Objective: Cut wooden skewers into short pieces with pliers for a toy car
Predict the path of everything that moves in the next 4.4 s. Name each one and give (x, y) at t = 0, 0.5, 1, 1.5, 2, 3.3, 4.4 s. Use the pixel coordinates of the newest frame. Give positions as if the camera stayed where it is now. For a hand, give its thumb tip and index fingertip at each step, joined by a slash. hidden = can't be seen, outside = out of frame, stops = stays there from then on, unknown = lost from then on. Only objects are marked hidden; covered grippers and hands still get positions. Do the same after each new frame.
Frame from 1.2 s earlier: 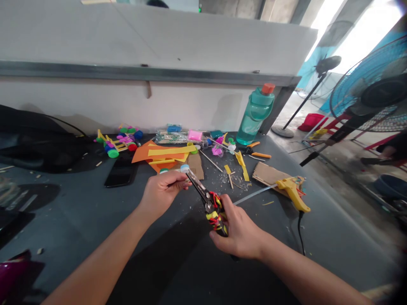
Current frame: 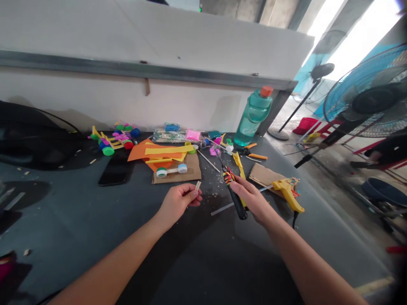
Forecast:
black, yellow and red pliers: (230, 182) (200, 202) (204, 198) stops
short wooden skewer pieces: (198, 186) (188, 177) (216, 203) (217, 205) (216, 208) (217, 206) (217, 205)
left hand: (201, 189)/(200, 193) (192, 184)/(194, 185) (220, 209)/(220, 217) (218, 211)/(222, 213) (217, 214)/(220, 220) (218, 214)/(221, 215) (220, 213)/(221, 213)
right hand: (229, 185)/(225, 178) (219, 207)/(212, 194) (215, 202)/(212, 202) (220, 193)/(215, 196) (218, 201)/(215, 203) (219, 195)/(215, 199) (219, 194)/(215, 199)

